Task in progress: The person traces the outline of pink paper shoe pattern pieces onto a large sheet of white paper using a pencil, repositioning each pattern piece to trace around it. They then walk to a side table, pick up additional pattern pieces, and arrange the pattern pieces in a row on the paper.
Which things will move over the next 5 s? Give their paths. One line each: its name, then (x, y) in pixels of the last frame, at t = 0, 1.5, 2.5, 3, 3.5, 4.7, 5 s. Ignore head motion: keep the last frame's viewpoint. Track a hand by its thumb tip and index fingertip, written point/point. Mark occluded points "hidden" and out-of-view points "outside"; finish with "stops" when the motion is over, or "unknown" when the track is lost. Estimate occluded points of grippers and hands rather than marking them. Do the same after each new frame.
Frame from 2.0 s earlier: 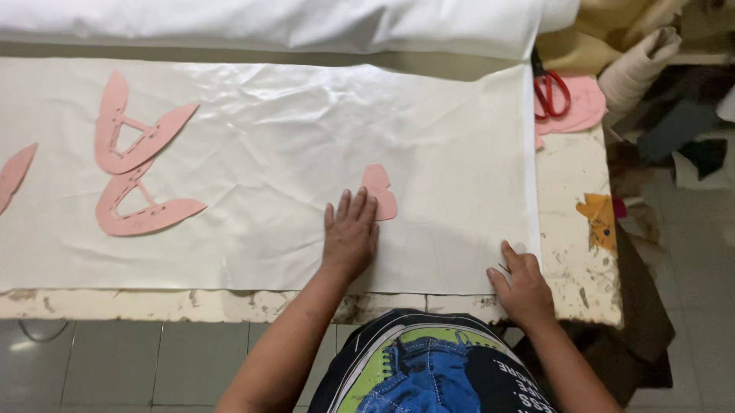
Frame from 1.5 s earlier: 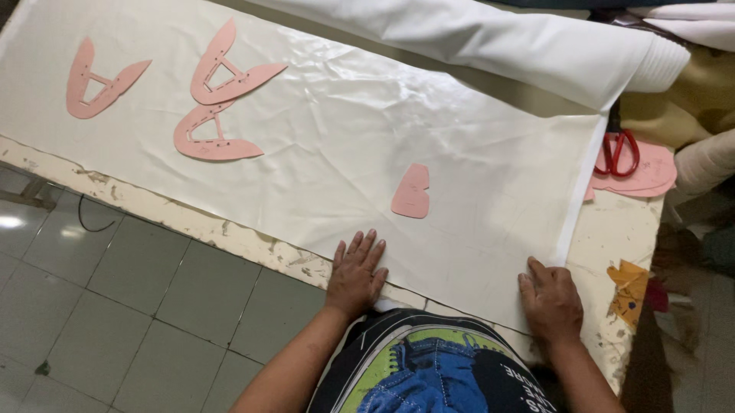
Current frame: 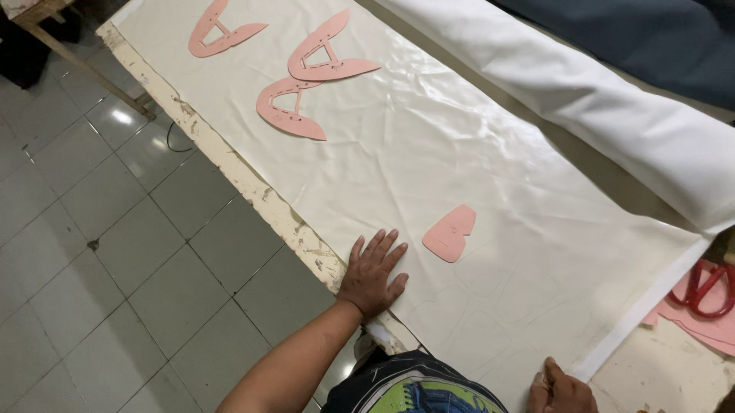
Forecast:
white fabric roll: (563, 86) (563, 86) (563, 86) (562, 28) (568, 50) (563, 77) (563, 77)
left hand: (404, 276)/(403, 244) (409, 270)/(409, 238) (407, 260)/(406, 231) (447, 215)/(446, 186) (608, 125)/(620, 87) (601, 132)/(607, 99) (598, 133)/(606, 99)
right hand: (543, 379)/(554, 363) (550, 371)/(561, 356) (621, 274)/(633, 263) (717, 158)/outside (704, 148)/(725, 158) outside outside

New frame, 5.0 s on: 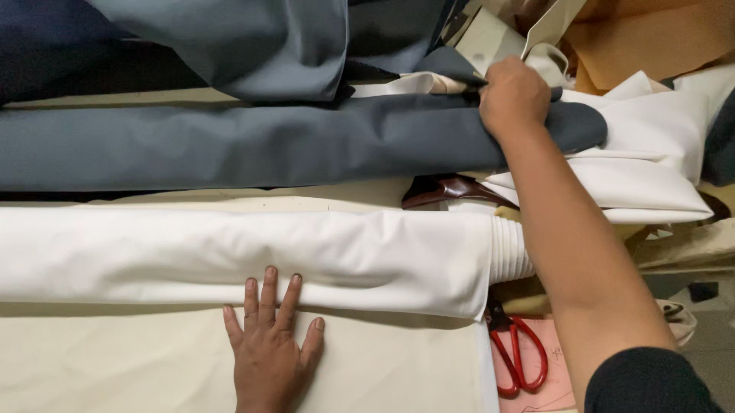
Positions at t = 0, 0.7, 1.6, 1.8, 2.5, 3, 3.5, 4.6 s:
dark gray fabric scrap: (454, 67) (458, 95) (450, 92) (452, 92) (548, 130) hidden hidden hidden
left hand: (318, 321)/(296, 277) (316, 321)/(295, 276) (315, 325)/(293, 280) (315, 325)/(294, 280) (316, 346)/(295, 291) outside outside outside
right hand: (487, 92)/(491, 86) (492, 124)/(501, 127) (482, 123)/(490, 119) (483, 124)/(493, 121) outside outside outside outside

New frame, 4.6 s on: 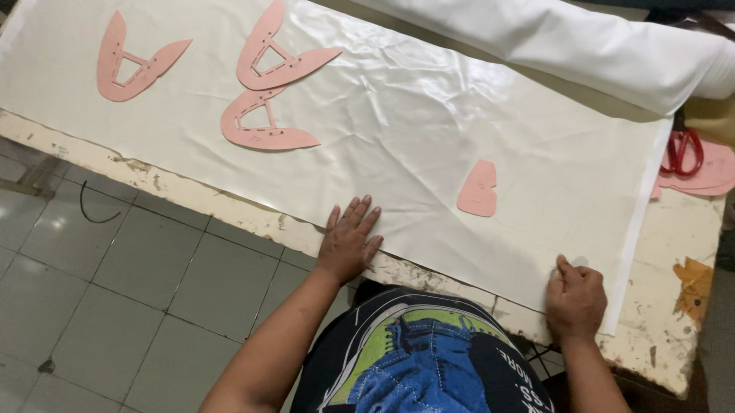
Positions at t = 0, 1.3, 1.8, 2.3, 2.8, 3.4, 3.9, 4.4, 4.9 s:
large white sheet: (345, 149) (368, 149) (382, 134) stops
left hand: (379, 239)/(376, 208) (409, 243)/(407, 208) (415, 243)/(403, 204) (414, 238)/(403, 201) (419, 220)/(404, 197) (429, 224)/(409, 196) (428, 224)/(408, 197) (419, 228)/(405, 197) (327, 255)/(316, 229)
right hand: (556, 274)/(561, 260) (619, 289)/(632, 294) (590, 246)/(605, 236) (577, 248)/(586, 235) (628, 258)/(636, 242) (631, 259)/(643, 245) (631, 260)/(643, 246) (628, 256)/(634, 247) (443, 228)/(441, 212)

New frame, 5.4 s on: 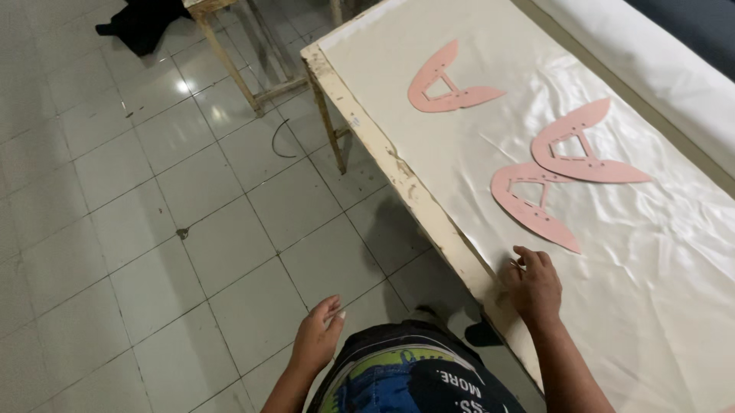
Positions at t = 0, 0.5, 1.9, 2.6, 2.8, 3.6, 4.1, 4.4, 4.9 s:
left hand: (343, 312)/(336, 297) (253, 236)/(247, 236) outside/(123, 2) outside outside outside outside outside outside
right hand: (511, 265)/(517, 250) (381, 124)/(383, 112) outside/(242, 8) (207, 9)/(216, 18) (204, 16)/(213, 25) outside outside outside outside

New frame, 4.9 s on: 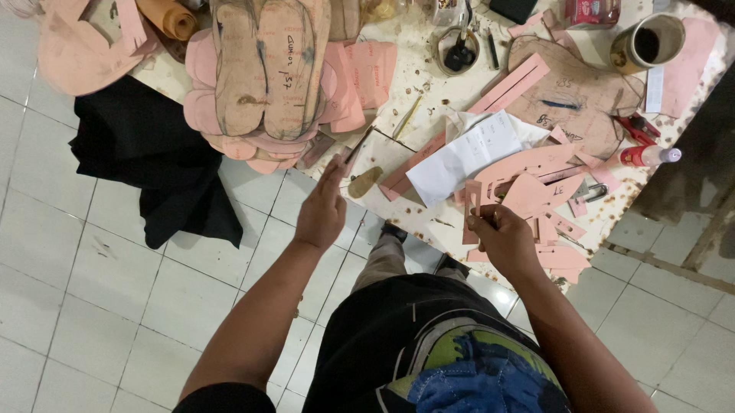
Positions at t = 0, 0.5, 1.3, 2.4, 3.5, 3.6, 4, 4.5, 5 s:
short pink slotted pattern piece: (472, 211) (488, 204) (538, 243) (502, 232) (502, 231) (502, 231) (500, 231) stops
white paper note: (464, 158) (464, 158) (380, 135) (355, 73) stops
long pink slotted strip: (466, 124) (466, 124) (466, 124) (455, 120) (467, 118) (472, 122) (480, 126) (480, 147) (474, 147)
crumpled white cloth: (517, 131) (517, 131) (517, 131) (500, 132) (528, 128) (528, 128) (528, 128) (512, 135) (499, 140)
brown cardboard sole template: (571, 84) (571, 84) (571, 84) (571, 84) (571, 84) (571, 84) (554, 73) (554, 65) (554, 65)
pink U-shaped shoe pattern: (517, 174) (517, 174) (517, 174) (517, 174) (517, 174) (517, 174) (517, 174) (517, 174) (480, 178)
left hand: (339, 195)/(344, 168) (385, 220)/(382, 190) (348, 153)/(349, 150) (461, 175)/(460, 136) (471, 139)/(465, 116) (469, 144)/(471, 130) (471, 106)/(454, 81) (479, 161)/(473, 115) (472, 160)/(449, 129)
right hand: (472, 219)/(474, 221) (495, 214)/(489, 212) (533, 250)/(529, 251) (503, 241)/(499, 242) (503, 239)/(501, 243) (502, 240)/(501, 244) (500, 242)/(498, 243) stops

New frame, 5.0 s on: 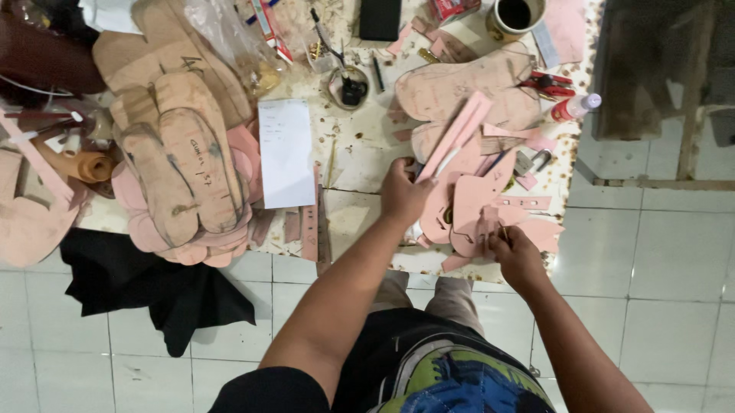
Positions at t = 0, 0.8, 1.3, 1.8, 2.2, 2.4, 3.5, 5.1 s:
short pink slotted pattern piece: (489, 228) (498, 241) (502, 272) (526, 233) (517, 183) (512, 200) (607, 268) outside
long pink slotted strip: (434, 164) (399, 156) (399, 156) (399, 156) (399, 156) (399, 156) (399, 156) hidden
crumpled white cloth: (442, 168) (452, 156) hidden hidden hidden hidden (450, 181) hidden
pink U-shaped shoe pattern: (450, 193) (465, 174) (476, 182) (476, 182) (476, 182) (476, 182) (476, 182) hidden
small pink strip pattern: (511, 133) (511, 133) (495, 127) (482, 123) (472, 119) (468, 120) (582, 241) outside
left hand: (437, 177)/(404, 157) (445, 185)/(446, 161) (473, 125)/(477, 121) (462, 124)/(463, 120) (453, 130)/(453, 122) (457, 128)/(455, 129) (579, 239)/(575, 229) outside
right hand: (493, 238)/(496, 241) (501, 248)/(507, 236) (501, 277)/(498, 274) (529, 241)/(531, 242) (523, 196)/(530, 189) (520, 202)/(526, 197) (591, 271)/(585, 268) outside

